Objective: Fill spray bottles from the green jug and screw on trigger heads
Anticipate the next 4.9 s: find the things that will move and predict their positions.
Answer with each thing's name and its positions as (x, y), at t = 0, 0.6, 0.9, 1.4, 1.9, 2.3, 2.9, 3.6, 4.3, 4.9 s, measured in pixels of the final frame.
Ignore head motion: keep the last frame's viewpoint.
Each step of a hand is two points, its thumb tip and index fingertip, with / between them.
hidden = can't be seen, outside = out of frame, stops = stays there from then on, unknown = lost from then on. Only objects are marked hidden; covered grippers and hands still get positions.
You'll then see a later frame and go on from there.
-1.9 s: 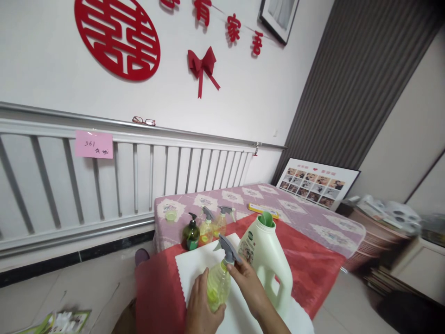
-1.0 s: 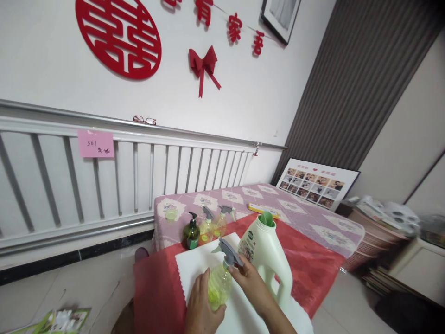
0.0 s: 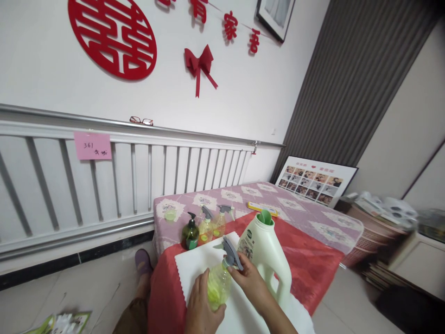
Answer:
right hand: (228, 265)/(227, 257) (229, 271)/(228, 266) (227, 271)/(223, 265) (231, 274)/(224, 263) (231, 275)/(224, 266) (230, 276)/(228, 273) (226, 276)/(227, 272) (225, 272)/(223, 267) (227, 271)/(224, 257) (226, 272)/(221, 261)

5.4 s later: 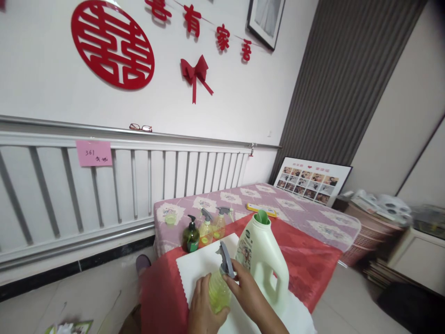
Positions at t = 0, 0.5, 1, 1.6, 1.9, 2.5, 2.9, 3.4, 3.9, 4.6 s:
clear yellow-green spray bottle: (218, 292) (219, 293) (221, 293) (226, 293) stops
grey trigger spray head: (226, 260) (227, 263) (227, 267) (227, 269) (224, 267) (223, 268) stops
right hand: (225, 274)/(221, 263) (223, 275)/(222, 270) (223, 278)/(224, 274) (225, 284)/(225, 276) (224, 283)/(225, 277) (218, 290)/(221, 274) (218, 289)/(219, 274) (221, 285)/(220, 274) (220, 290)/(222, 274) (219, 289)/(224, 275)

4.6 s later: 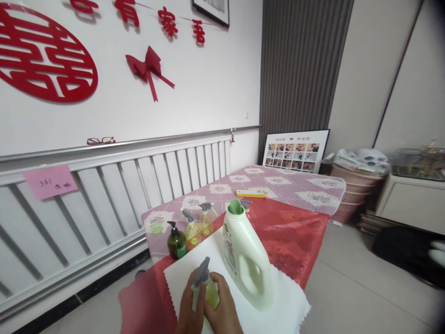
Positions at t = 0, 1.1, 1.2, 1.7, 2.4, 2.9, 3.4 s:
right hand: (203, 293)/(207, 275) (203, 291)/(207, 276) (204, 291)/(207, 276) (204, 292)/(208, 275) (202, 290)/(205, 274) (206, 279)/(205, 261) (203, 280)/(198, 270)

